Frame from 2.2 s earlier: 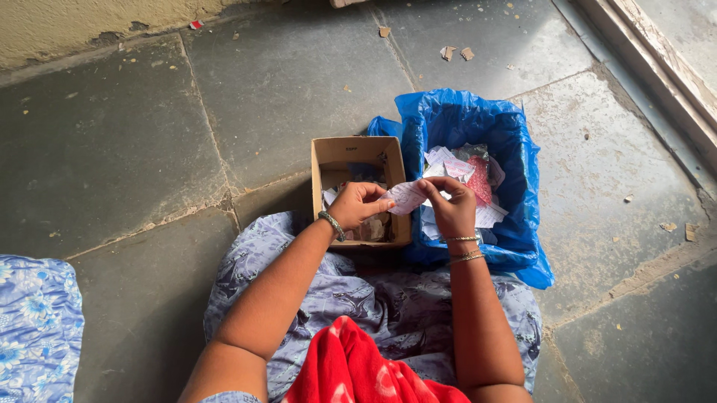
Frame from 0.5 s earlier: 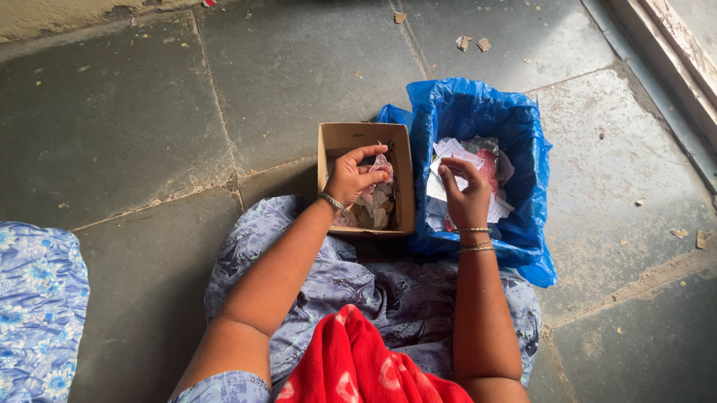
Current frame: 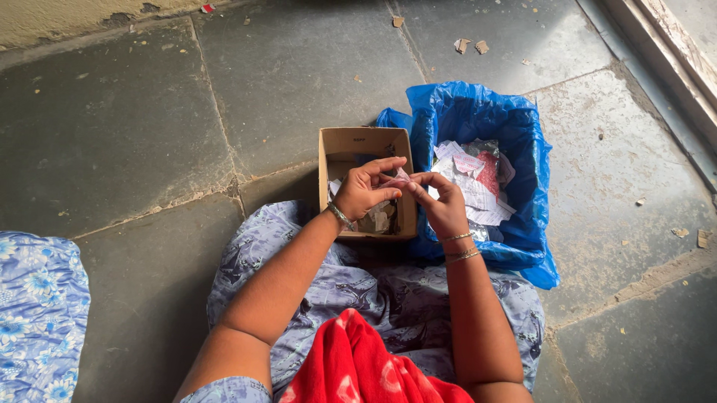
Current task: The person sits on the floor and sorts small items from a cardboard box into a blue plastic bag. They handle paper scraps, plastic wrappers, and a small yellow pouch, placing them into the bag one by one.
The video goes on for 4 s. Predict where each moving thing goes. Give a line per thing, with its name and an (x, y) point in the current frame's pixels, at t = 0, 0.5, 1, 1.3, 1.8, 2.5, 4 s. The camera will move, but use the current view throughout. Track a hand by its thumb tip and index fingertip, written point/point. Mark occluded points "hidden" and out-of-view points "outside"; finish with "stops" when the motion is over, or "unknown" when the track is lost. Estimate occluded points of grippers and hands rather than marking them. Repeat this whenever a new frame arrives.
long pink paper strip: (399, 179) (453, 171) (457, 192) (457, 192) (457, 192) (457, 192) hidden
small pale pink paper scrap: hidden hidden hidden hidden hidden (383, 186) (408, 185)
left hand: (397, 193)/(402, 161) (367, 167)/(368, 148) (371, 213)/(371, 190) (362, 227)/(363, 216) (361, 230)/(362, 217) (381, 191)/(371, 192) (401, 179)/(404, 178)
right hand: (410, 185)/(410, 184) (477, 174)/(486, 168) (479, 171)/(486, 165) (478, 171)/(483, 166) (481, 170)/(484, 165) (474, 172)/(476, 166) (420, 186)/(419, 184)

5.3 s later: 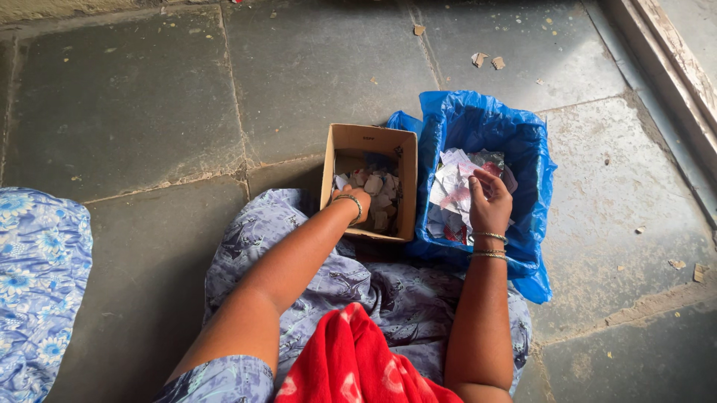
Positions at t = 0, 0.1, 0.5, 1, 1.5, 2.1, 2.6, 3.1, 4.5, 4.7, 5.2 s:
tiny white paper scrap: hidden hidden (400, 172) (412, 178) (471, 168) hidden hidden hidden hidden hidden hidden
left hand: (357, 211)/(361, 205) (367, 199)/(368, 194) (396, 175)/(393, 170) (405, 175)/(404, 172) (391, 166)/(391, 156) (368, 213)/(366, 211) (394, 173)/(396, 164) (403, 174)/(406, 165) (389, 174)/(382, 157) (368, 209)/(369, 197) (365, 213)/(364, 209)
right hand: (472, 178)/(475, 173) (471, 178)/(474, 172) (443, 176)/(447, 167) (414, 183)/(417, 182) (471, 177)/(474, 168) (474, 174)/(479, 168) (456, 173)/(463, 163) (408, 188)/(412, 181) (476, 178)/(482, 173) (485, 178)/(495, 173) (479, 178)/(488, 172)

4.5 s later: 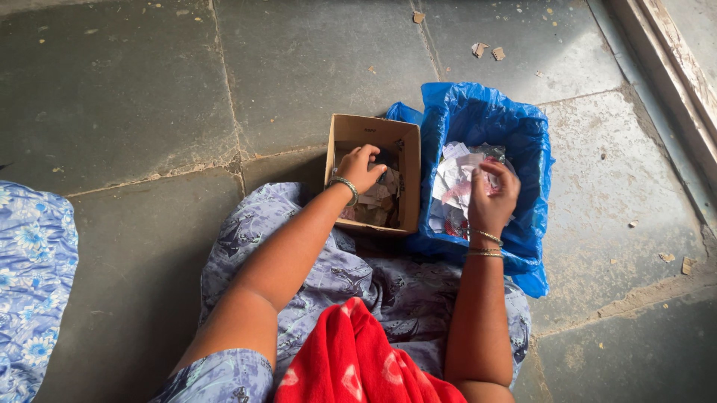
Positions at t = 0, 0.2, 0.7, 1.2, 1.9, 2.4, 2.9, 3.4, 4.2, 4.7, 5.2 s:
crumpled white paper piece: hidden hidden hidden hidden hidden hidden (387, 143) (418, 167) (412, 181) (402, 175) (397, 175)
left hand: (385, 168)/(378, 151) (364, 204)/(365, 192) (361, 208)/(360, 203) (384, 182)/(380, 171) (364, 216)/(360, 203) (386, 209)/(373, 190) (380, 154)/(376, 150) (405, 173)/(405, 159) (401, 171)/(406, 168) (390, 172)/(388, 169) (386, 174)/(384, 175)
right hand: (474, 171)/(481, 167) (483, 172)/(493, 166) (477, 171)/(486, 165) (476, 173)/(483, 166) (471, 170)/(477, 165) (470, 169)/(475, 164) (468, 167)/(472, 163) (424, 177)/(433, 165) (419, 179)/(420, 173) (394, 203)/(376, 186) (393, 206)/(378, 189)

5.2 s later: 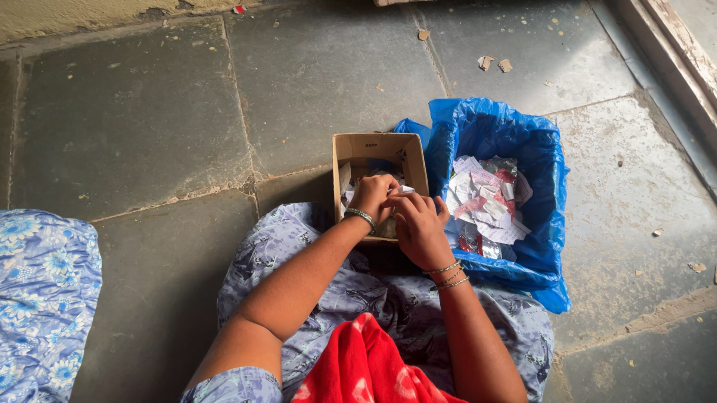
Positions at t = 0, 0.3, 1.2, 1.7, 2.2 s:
crumpled white paper piece: (406, 190) (404, 192) (404, 194) (425, 184) (457, 191)
left hand: (395, 189)/(394, 190) (396, 191)/(394, 191) (407, 174)/(405, 180) (403, 169)/(396, 153) (375, 237)/(384, 220)
right hand: (401, 222)/(386, 205) (403, 220)/(386, 205) (423, 198)/(435, 181) (450, 189)/(462, 176) (474, 187)/(481, 180)

